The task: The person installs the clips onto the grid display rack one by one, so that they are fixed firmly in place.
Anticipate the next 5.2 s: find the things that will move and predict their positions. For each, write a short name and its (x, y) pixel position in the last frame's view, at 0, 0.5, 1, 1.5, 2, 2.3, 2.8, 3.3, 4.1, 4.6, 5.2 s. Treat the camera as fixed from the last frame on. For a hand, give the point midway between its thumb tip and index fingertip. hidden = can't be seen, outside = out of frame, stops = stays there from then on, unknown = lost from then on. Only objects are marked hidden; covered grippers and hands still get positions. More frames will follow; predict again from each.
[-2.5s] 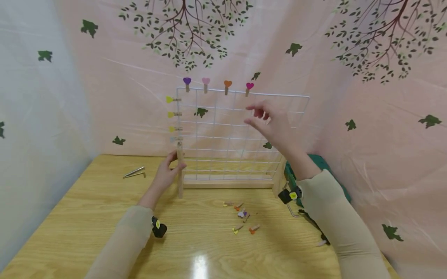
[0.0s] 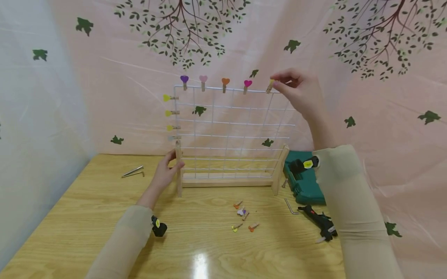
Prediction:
orange heart clip: (237, 205) (237, 205) (237, 205) (237, 205) (237, 205) (237, 206) (246, 183) (275, 126) (285, 89) stops
right hand: (273, 80) (267, 83) (267, 91) (239, 176) (235, 205) (235, 207) (241, 186) (275, 125) (286, 80) (285, 82) (250, 163)

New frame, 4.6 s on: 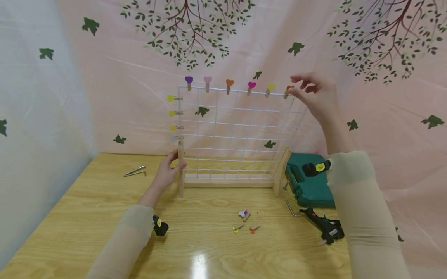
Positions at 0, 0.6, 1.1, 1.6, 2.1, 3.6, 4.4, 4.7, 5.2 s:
white heart clip: (242, 214) (242, 214) (242, 214) (242, 214) (258, 173) (304, 93) stops
right hand: (290, 84) (253, 164) (241, 212) (239, 214) (255, 174) (307, 86) (269, 149) (251, 193) (248, 217)

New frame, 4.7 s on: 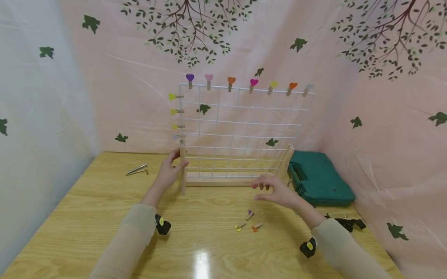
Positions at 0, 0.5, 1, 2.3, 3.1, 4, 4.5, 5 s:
purple heart clip: (250, 215) (250, 216) (250, 210) (317, 109) stops
orange heart clip: (257, 228) (257, 228) (257, 228) (257, 228) (257, 228) (257, 228) (257, 228) (256, 206)
right hand: (253, 192) (250, 216) (252, 208) (322, 107) (324, 107) (256, 214) (257, 230) (254, 208)

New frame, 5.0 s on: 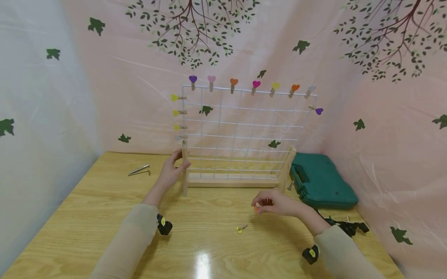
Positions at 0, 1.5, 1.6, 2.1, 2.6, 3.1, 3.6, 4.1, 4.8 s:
orange heart clip: (258, 207) (310, 124) stops
yellow heart clip: (242, 229) (242, 229) (242, 229) (242, 229) (242, 229) (242, 229) (241, 230) (249, 204) (298, 149)
right hand: (255, 209) (314, 122) (312, 122) (315, 121) (282, 159) (243, 212) (238, 230) (245, 206) (301, 150)

